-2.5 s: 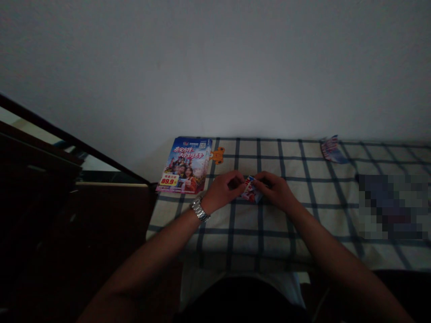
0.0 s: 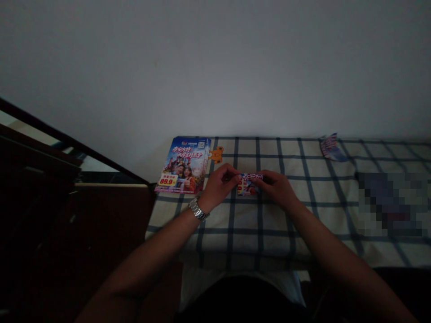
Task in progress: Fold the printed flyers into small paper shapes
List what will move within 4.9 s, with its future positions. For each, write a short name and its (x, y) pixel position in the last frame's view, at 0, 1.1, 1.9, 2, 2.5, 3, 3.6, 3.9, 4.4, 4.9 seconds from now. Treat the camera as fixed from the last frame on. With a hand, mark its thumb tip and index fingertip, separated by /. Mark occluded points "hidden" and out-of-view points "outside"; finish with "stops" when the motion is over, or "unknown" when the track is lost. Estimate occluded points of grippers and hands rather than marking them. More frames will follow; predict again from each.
small folded printed flyer: (248, 184) (250, 183) (252, 183) (252, 182) (252, 175) (252, 175) (248, 179) stops
left hand: (242, 177)/(238, 178) (244, 178)/(238, 178) (245, 180)/(239, 179) (244, 179)/(238, 178) (242, 177)/(235, 176) (247, 185)/(243, 179) (247, 184)/(243, 183) (247, 185)/(242, 186) stops

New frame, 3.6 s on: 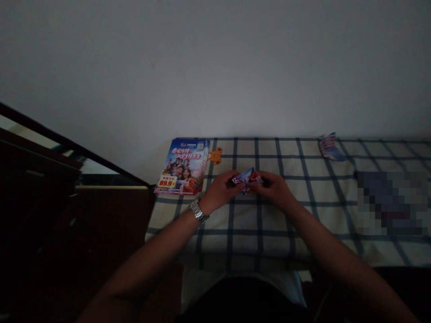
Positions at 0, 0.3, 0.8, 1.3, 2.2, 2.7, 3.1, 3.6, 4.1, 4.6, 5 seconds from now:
left hand: (246, 185)/(243, 184) (247, 185)/(241, 186) (247, 185)/(242, 187) (248, 186)/(242, 188) (243, 180)/(238, 180) (242, 179)/(236, 181) (240, 177)/(237, 170) (237, 178)/(237, 174) (236, 181)/(241, 176) (234, 186)/(242, 181) (239, 195)/(242, 185)
right hand: (250, 185)/(251, 184) (249, 187)/(251, 185) (249, 187)/(251, 186) (250, 187)/(252, 187) (251, 183)/(254, 186) (251, 182)/(250, 180) (254, 180)/(254, 180) (253, 180)/(252, 175) (256, 180)/(254, 177) (251, 187)/(248, 182) (249, 193)/(245, 188)

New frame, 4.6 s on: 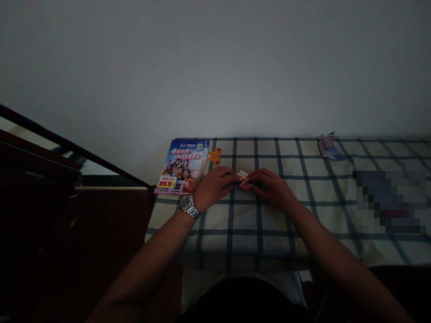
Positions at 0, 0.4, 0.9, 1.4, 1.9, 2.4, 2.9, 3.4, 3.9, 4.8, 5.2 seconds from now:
left hand: (234, 186)/(241, 181) (238, 195)/(241, 185) (239, 195)/(242, 190) (239, 192)/(240, 186) (241, 190)/(240, 186) (240, 189)/(240, 185) (239, 187)/(239, 184) (239, 187)/(238, 183) (239, 186)/(238, 181) (243, 187)/(243, 180) (241, 183)/(242, 179)
right hand: (251, 187)/(247, 182) (249, 193)/(245, 188) (249, 195)/(245, 190) (251, 189)/(247, 187) (253, 187)/(251, 189) (251, 186)/(251, 188) (251, 184)/(251, 186) (250, 183)/(251, 185) (249, 181)/(245, 172) (248, 184)/(246, 179) (250, 185)/(248, 177)

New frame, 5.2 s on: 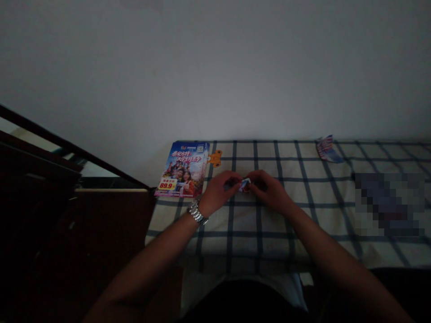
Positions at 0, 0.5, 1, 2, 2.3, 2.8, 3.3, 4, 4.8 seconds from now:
right hand: (249, 187)/(248, 179) (250, 184)/(252, 183) (252, 182)/(252, 182) (252, 181)/(252, 183) (253, 180)/(253, 182) (252, 184)/(251, 184) (252, 184)/(251, 185) (255, 180)/(254, 180) (255, 179)/(255, 181)

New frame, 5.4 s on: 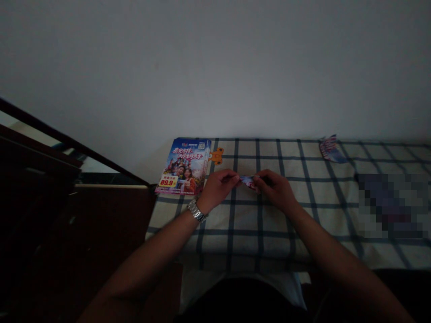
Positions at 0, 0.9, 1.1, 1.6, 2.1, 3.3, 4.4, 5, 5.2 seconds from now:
left hand: (241, 178)/(240, 182) (243, 182)/(242, 181) (244, 184)/(247, 180) (243, 182)/(244, 180) (244, 184)/(244, 184) (245, 186)/(243, 187) (242, 181)/(241, 179) stops

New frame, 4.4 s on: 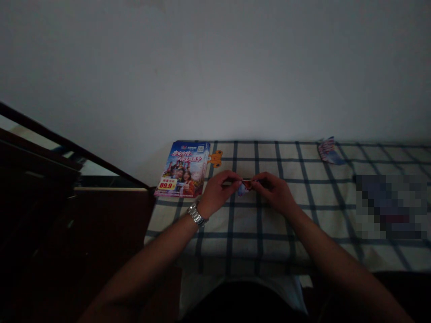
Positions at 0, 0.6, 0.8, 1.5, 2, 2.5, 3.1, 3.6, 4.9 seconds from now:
right hand: (252, 184)/(253, 183) (251, 186)/(251, 185) (250, 186)/(250, 184) (254, 181)/(253, 183) (254, 181)/(254, 184) (259, 176)/(254, 182) (258, 179)/(256, 182) (251, 184)/(253, 189) (249, 187)/(253, 191)

